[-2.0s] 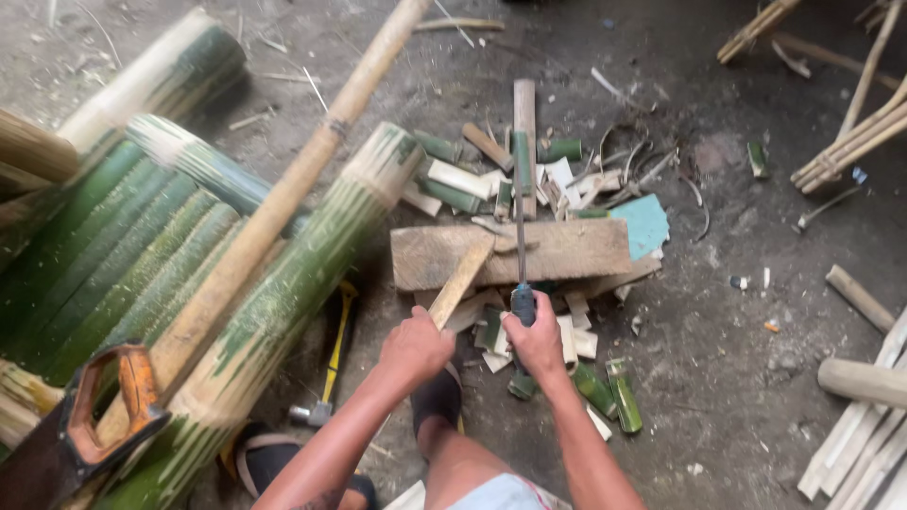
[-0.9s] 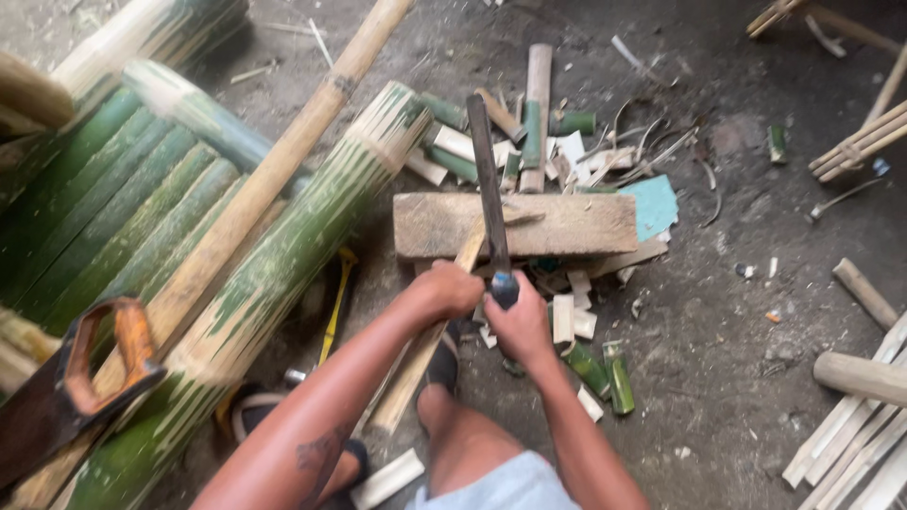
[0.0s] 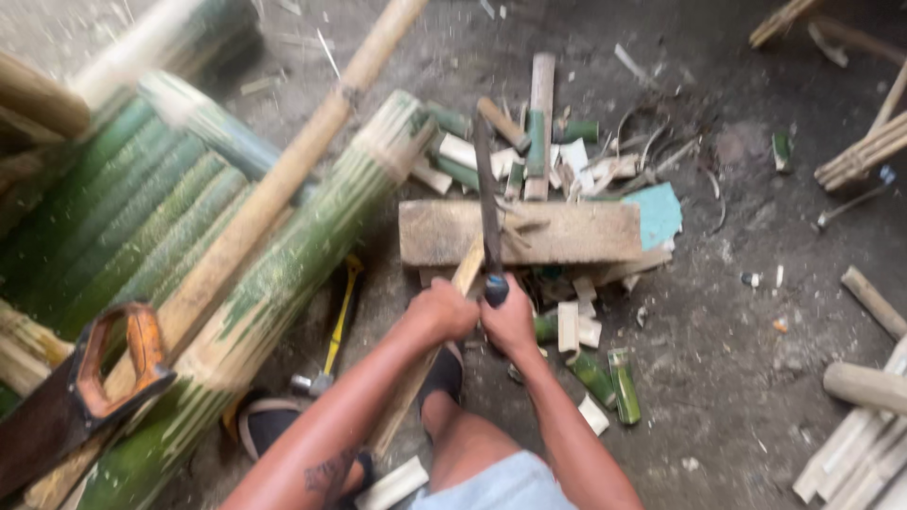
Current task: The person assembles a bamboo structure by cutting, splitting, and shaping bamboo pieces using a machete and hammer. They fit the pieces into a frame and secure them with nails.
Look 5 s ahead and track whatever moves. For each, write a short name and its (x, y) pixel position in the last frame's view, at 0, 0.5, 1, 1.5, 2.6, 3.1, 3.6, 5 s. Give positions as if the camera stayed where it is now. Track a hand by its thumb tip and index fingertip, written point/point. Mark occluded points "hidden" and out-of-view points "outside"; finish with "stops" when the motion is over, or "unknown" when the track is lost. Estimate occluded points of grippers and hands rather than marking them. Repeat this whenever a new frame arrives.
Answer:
machete with dark handle: (488, 210) (485, 205) (484, 208) (491, 241) (512, 262) (459, 264) (489, 260) (337, 215)
tapered tan bamboo strip: (429, 344) (432, 336) (435, 333) (414, 339) (397, 337) (365, 293) (362, 283) (122, 193)
left hand: (475, 300)/(434, 287) (457, 310)/(429, 291) (454, 314)/(431, 296) (435, 334)/(422, 312) (421, 328)/(412, 311) (395, 289)/(390, 284) (389, 281)/(386, 275) (164, 171)/(155, 143)
right hand: (475, 287)/(491, 276) (478, 278)/(489, 272) (475, 280)/(489, 269) (474, 303)/(482, 295) (494, 312)/(506, 302) (485, 305)/(492, 320) (499, 303)/(504, 318) (355, 248)/(369, 261)

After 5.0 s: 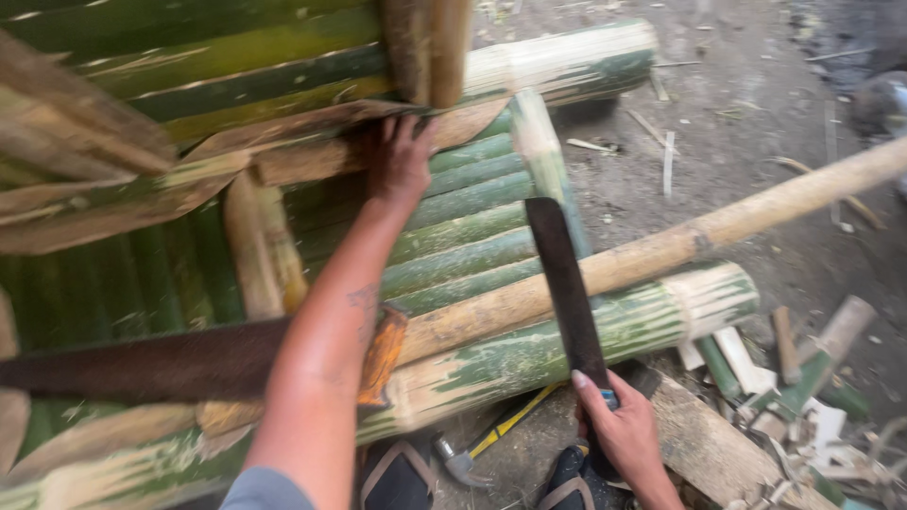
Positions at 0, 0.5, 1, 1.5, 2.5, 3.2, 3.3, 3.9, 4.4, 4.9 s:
machete with dark handle: (574, 326) (619, 364) outside outside outside outside (783, 470) (767, 452) (770, 464) (768, 466)
tapered tan bamboo strip: (380, 144) (389, 173) (738, 261) (729, 369) (758, 386) (737, 362) (725, 350) (706, 345) (686, 333) (666, 325)
left hand: (426, 148)/(442, 120) (432, 172)/(427, 128) (818, 247)/(784, 202) (769, 384)/(729, 332) (815, 418)/(775, 341) (781, 380)/(744, 314) (779, 369)/(734, 308) (749, 349)/(712, 296) (718, 330)/(690, 291) (690, 316)/(657, 277)
right hand: (575, 379)/(573, 397) (603, 423)/(606, 423) outside outside outside outside outside/(719, 509) (694, 509)/(701, 508) (692, 505)/(714, 500) (694, 509)/(712, 509)

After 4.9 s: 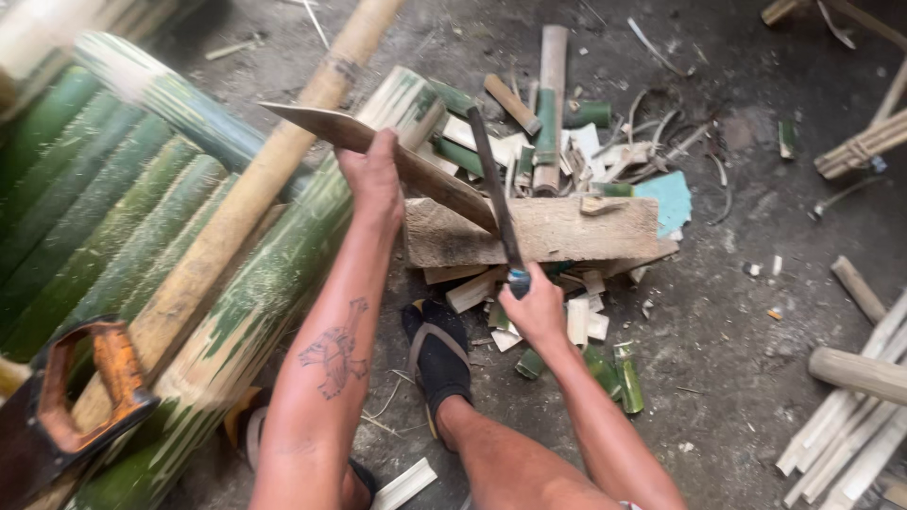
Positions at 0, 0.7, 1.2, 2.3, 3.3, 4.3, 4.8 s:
machete with dark handle: (496, 201) (566, 163) (552, 165) (510, 267) (514, 192) stops
tapered tan bamboo strip: (388, 153) (386, 164) (387, 166) (379, 213) (41, 223) outside outside
left hand: (389, 132)/(353, 119) (383, 134)/(352, 127) (381, 135)/(360, 133) (365, 186)/(348, 203) (147, 204)/(97, 127) outside outside
right hand: (500, 275)/(516, 264) (527, 286)/(538, 281) (524, 288)/(534, 281) (495, 299)/(496, 305) (259, 219)/(240, 184) (53, 146)/(30, 96) (50, 139)/(28, 73)

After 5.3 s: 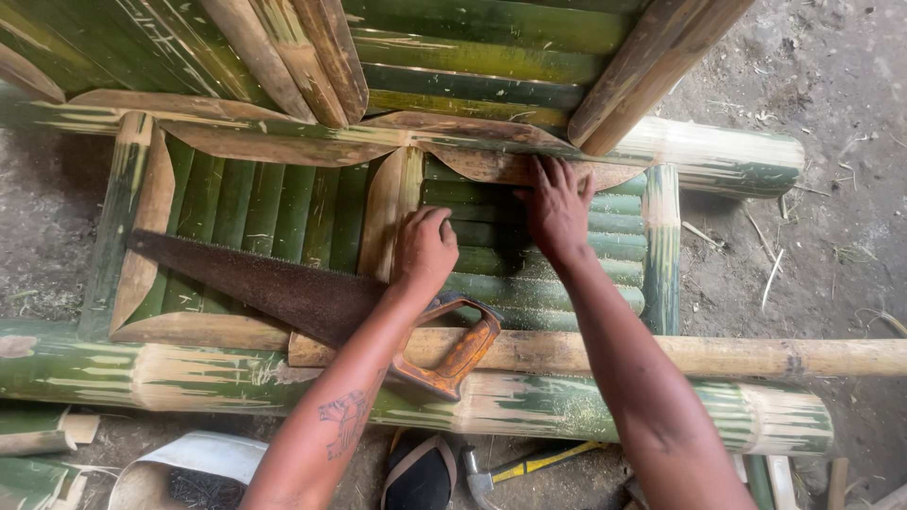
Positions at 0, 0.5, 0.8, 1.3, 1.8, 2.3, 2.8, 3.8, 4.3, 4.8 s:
tapered tan bamboo strip: (527, 169) (632, 251) (775, 481) outside outside outside outside outside outside outside
left hand: (446, 218)/(448, 208) (596, 308)/(590, 293) outside/(692, 501) outside outside outside outside outside outside outside
right hand: (524, 188)/(536, 148) (670, 250)/(662, 248) outside outside outside outside outside outside outside outside

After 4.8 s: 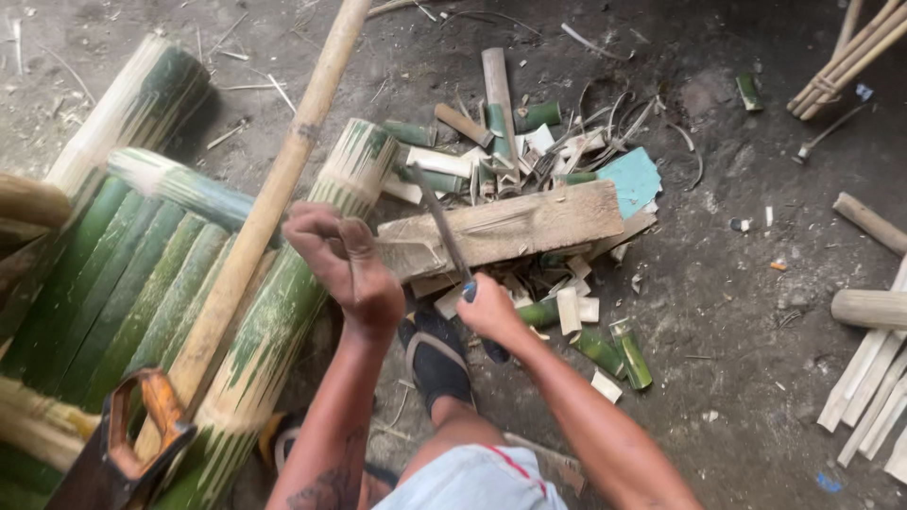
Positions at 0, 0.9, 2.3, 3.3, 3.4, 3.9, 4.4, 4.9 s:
machete with dark handle: (453, 252) (400, 258) (434, 257) (467, 209) (466, 209) (413, 235) stops
tapered tan bamboo strip: (380, 258) (395, 269) (379, 278) (328, 263) (307, 250) (108, 308) (79, 275) (82, 267)
left hand: (344, 224)/(336, 232) (356, 237)/(349, 244) (346, 259)/(338, 266) (331, 240)/(333, 228) (312, 232)/(299, 213) (170, 263)/(132, 233) (58, 324)/(45, 310) (76, 303)/(50, 300)
right hand: (459, 294)/(471, 284) (455, 351)/(460, 328) (451, 322)/(464, 300) (477, 284)/(498, 260) (468, 273)/(489, 238) (186, 227)/(143, 224) (119, 249)/(85, 217) (108, 225)/(97, 195)

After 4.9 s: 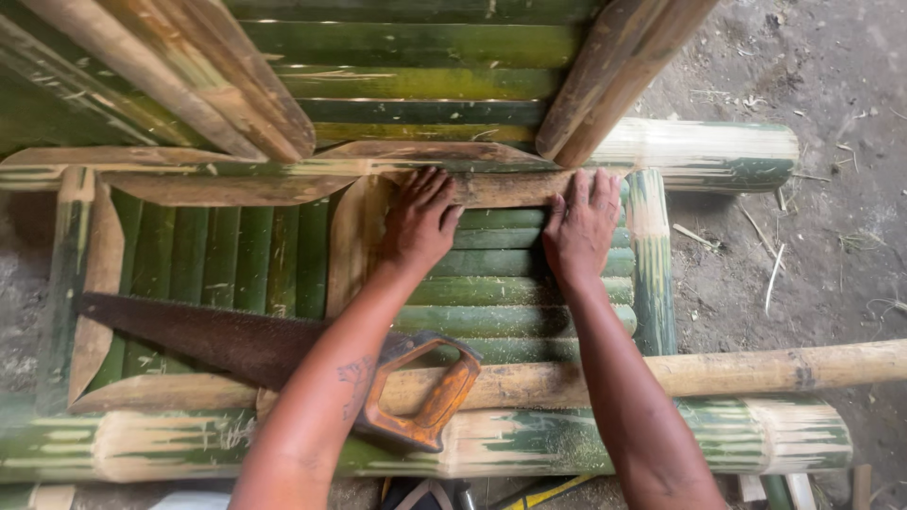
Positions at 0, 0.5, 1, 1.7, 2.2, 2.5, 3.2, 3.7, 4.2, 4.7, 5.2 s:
claw hammer with yellow and black handle: (531, 497) (531, 497) (531, 497) (531, 497) (531, 497) (526, 501) (636, 374) (639, 241) (655, 236) (630, 233) (679, 233)
handful of nails: hidden hidden hidden outside outside (456, 496) (522, 247) hidden hidden hidden hidden
left hand: (464, 200)/(456, 175) (332, 310)/(332, 289) outside outside outside (458, 486)/(467, 462) (535, 248)/(531, 233) (574, 176)/(574, 172) (579, 176)/(573, 174) (576, 183)/(574, 170) (575, 204)/(559, 159)
right hand: (557, 189)/(583, 163) (368, 386)/(357, 369) outside outside outside (530, 482)/(501, 455) (624, 414)/(628, 398) (623, 289)/(614, 300) (630, 274)/(630, 280) (623, 279)/(622, 288) (643, 268)/(637, 274)

